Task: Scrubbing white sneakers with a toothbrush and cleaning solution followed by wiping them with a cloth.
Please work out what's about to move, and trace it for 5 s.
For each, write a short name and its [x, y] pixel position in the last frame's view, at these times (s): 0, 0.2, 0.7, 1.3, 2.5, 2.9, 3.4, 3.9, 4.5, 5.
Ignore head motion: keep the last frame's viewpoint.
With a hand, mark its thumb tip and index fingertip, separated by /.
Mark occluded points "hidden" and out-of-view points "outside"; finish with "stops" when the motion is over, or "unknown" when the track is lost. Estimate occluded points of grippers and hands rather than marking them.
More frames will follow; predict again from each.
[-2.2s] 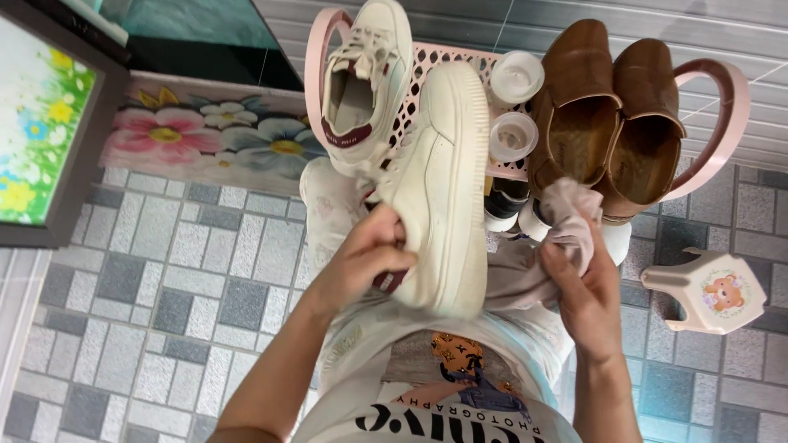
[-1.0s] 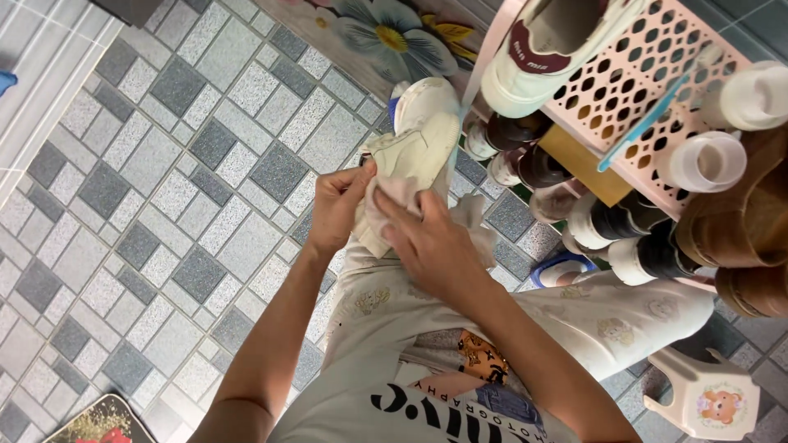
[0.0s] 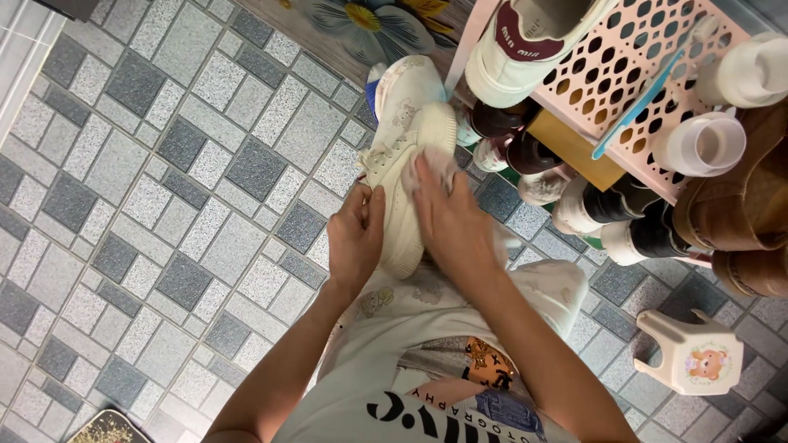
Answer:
white sneaker with maroon heel tab: [404, 187] [404, 191] [421, 191] [433, 175] [433, 184] [431, 187] [423, 165] [414, 165] [429, 193] [422, 170]
pale pink cloth: [433, 175] [436, 123] [462, 122] [463, 141] [522, 210] [565, 219] [460, 180] [441, 180] [457, 128] [450, 179]
left hand: [380, 191]/[375, 210] [378, 188]/[375, 207] [410, 158]/[430, 157] [440, 161]/[447, 151] [410, 166]/[425, 160] [414, 169]/[428, 157] [400, 151]/[429, 146] [387, 150]/[422, 144] [403, 156]/[427, 145] [413, 156]/[428, 150]
right hand: [417, 198]/[420, 158] [428, 136]/[425, 107] [450, 140]/[453, 109] [441, 176]/[456, 137] [532, 280]/[526, 272] [582, 229]/[600, 204] [423, 227]/[433, 171] [416, 207]/[422, 160] [450, 119]/[477, 78] [426, 207]/[434, 159]

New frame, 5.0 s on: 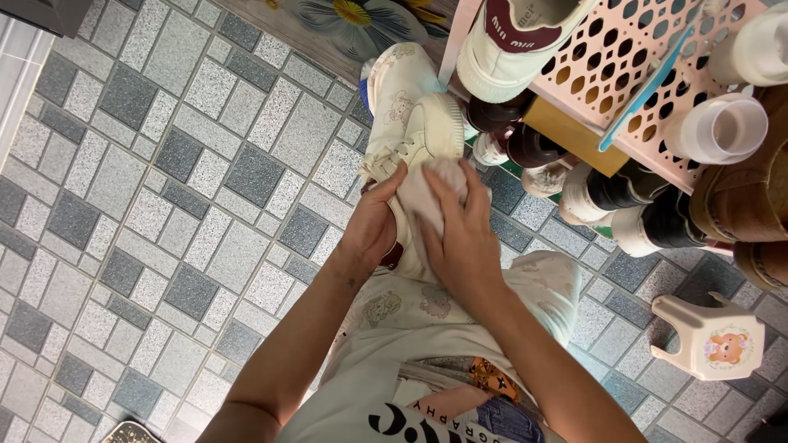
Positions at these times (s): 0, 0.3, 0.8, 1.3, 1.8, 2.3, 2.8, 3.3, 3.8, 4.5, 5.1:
white sneaker with maroon heel tab: [414, 178] [412, 206] [407, 209] [391, 180] [397, 197] [387, 206] [385, 205] [388, 202] [387, 191] [411, 174] [425, 165]
pale pink cloth: [441, 191] [417, 129] [430, 152] [475, 163] [468, 176] [478, 193] [473, 179] [465, 177] [456, 183] [511, 165] [521, 203]
left hand: [402, 166]/[419, 156] [389, 170]/[404, 156] [359, 170]/[392, 156] [418, 217]/[414, 224] [402, 196]/[429, 193] [430, 223]/[433, 219] [431, 241]/[429, 239] [429, 230]/[434, 226] [424, 226]/[432, 229] [435, 218]/[443, 215] [420, 206]/[436, 196]
right hand: [418, 220]/[423, 171] [401, 126]/[416, 80] [418, 153]/[429, 108] [472, 149]/[500, 114] [456, 173]/[479, 137] [478, 171]/[489, 148] [456, 179]/[471, 148] [451, 185]/[465, 156] [442, 198]/[447, 160] [486, 180]/[501, 139] [501, 218]/[508, 180]

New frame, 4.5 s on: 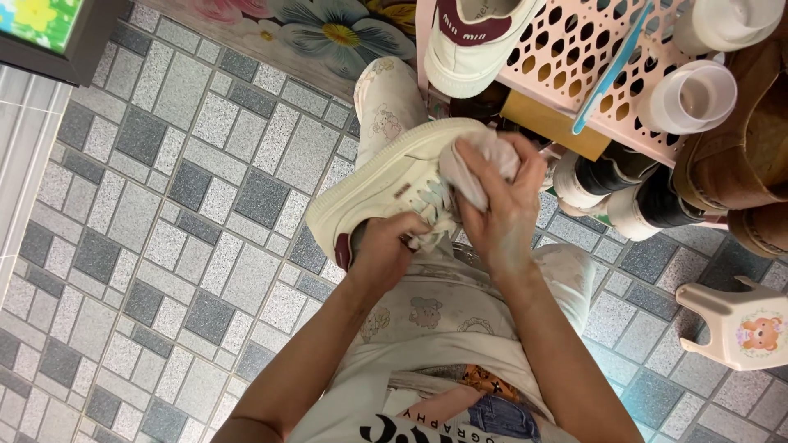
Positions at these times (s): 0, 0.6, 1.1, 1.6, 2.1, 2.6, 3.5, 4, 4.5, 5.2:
white sneaker with maroon heel tab: [394, 187] [403, 177] [406, 182] [413, 182] [404, 217] [398, 213] [443, 210] [486, 200] [499, 201] [505, 197]
pale pink cloth: [474, 167] [495, 202] [484, 200] [537, 210] [523, 214] [535, 214] [524, 266] [599, 338] [720, 393] [720, 393]
left hand: [422, 225]/[429, 222] [404, 216]/[418, 205] [402, 220]/[415, 209] [394, 235]/[405, 217] [430, 265]/[431, 251] [413, 253]/[415, 236] [449, 263]/[454, 259] [467, 262]/[480, 248] [474, 259]/[492, 244] [479, 196]/[499, 183]
right hand: [459, 184]/[464, 144] [480, 218]/[478, 181] [451, 212]/[458, 174] [544, 183]/[553, 151] [537, 171]/[531, 153] [522, 186]/[522, 162] [537, 237]/[543, 205] [565, 348]/[610, 305] [602, 309]/[627, 275] [584, 195]/[568, 181]

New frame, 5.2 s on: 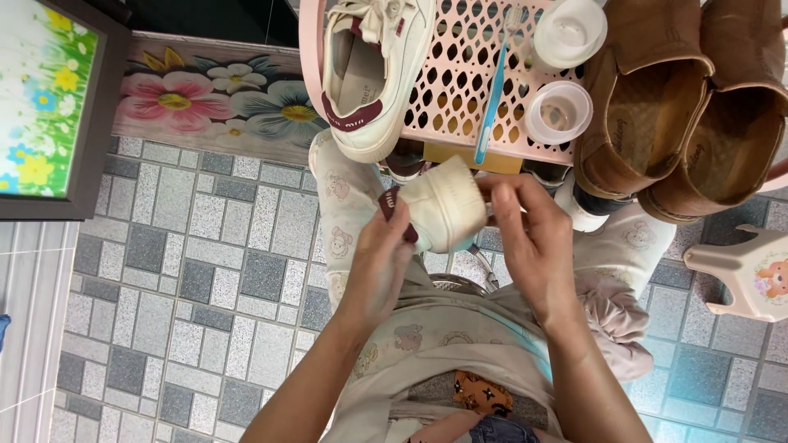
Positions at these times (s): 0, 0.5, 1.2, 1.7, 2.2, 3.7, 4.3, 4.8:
white sneaker with maroon heel tab: [437, 207] [413, 199] [430, 199] [441, 179] [455, 152] [461, 126] stops
blue and white toothbrush: [495, 91] [491, 75] [646, 35] [642, 28] [673, 90] [498, 180] [517, 177] [491, 166]
left hand: [412, 212]/[431, 196] [376, 205]/[396, 202] [378, 194]/[411, 183] [375, 171]/[417, 162] [431, 167]/[444, 167] [431, 132]/[466, 140] [430, 133]/[463, 135] [431, 131]/[465, 133]
right hand: [495, 188]/[484, 179] [464, 144]/[481, 90] [703, 94]/[703, 62] [692, 81]/[684, 57] [728, 179]/[708, 152] [534, 236]/[533, 201] [538, 242]/[545, 202] [526, 235]/[531, 193]

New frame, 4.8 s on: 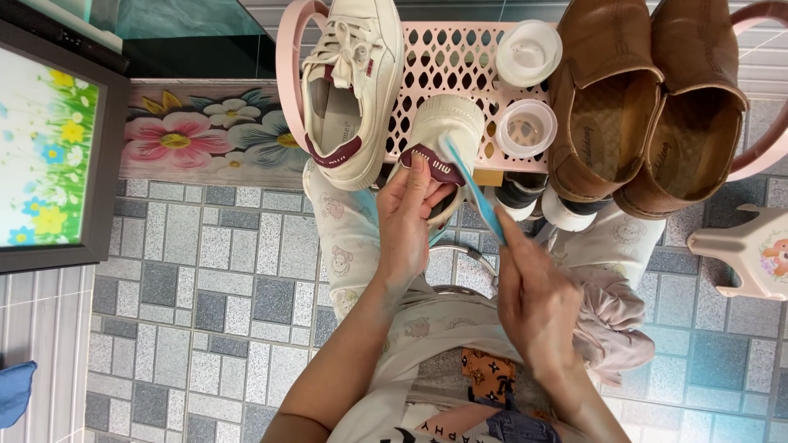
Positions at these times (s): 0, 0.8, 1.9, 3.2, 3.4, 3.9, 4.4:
blue and white toothbrush: [472, 187] [484, 173] [479, 179] [480, 196] [467, 179] [486, 178] [477, 195]

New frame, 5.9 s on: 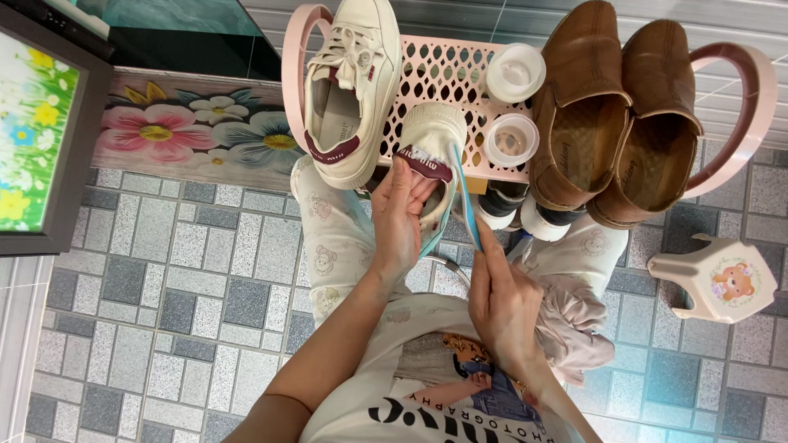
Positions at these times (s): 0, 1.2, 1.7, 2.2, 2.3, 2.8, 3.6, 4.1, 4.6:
white sneaker with maroon heel tab: [430, 154] [426, 151] [421, 167] [416, 173] [415, 172] [418, 173] [416, 170] [413, 164] [418, 164]
blue and white toothbrush: [465, 197] [467, 172] [508, 168] [487, 147] [486, 140] [514, 118] [515, 129] [508, 122] [499, 130]
left hand: [394, 163]/[426, 157] [400, 165]/[433, 162] [443, 186]/[454, 185] [456, 196]/[459, 192] [457, 198]/[458, 196] [457, 200]/[457, 198] [452, 195]/[456, 189] [444, 182]/[452, 186] [444, 183]/[448, 191]
right hand: [483, 250]/[485, 211] [486, 235]/[490, 197] [557, 185]/[553, 176] [529, 104]/[556, 127] [533, 100]/[555, 114] [545, 87]/[559, 93] [551, 107]/[567, 129] [555, 95]/[577, 127] [543, 110]/[566, 138]

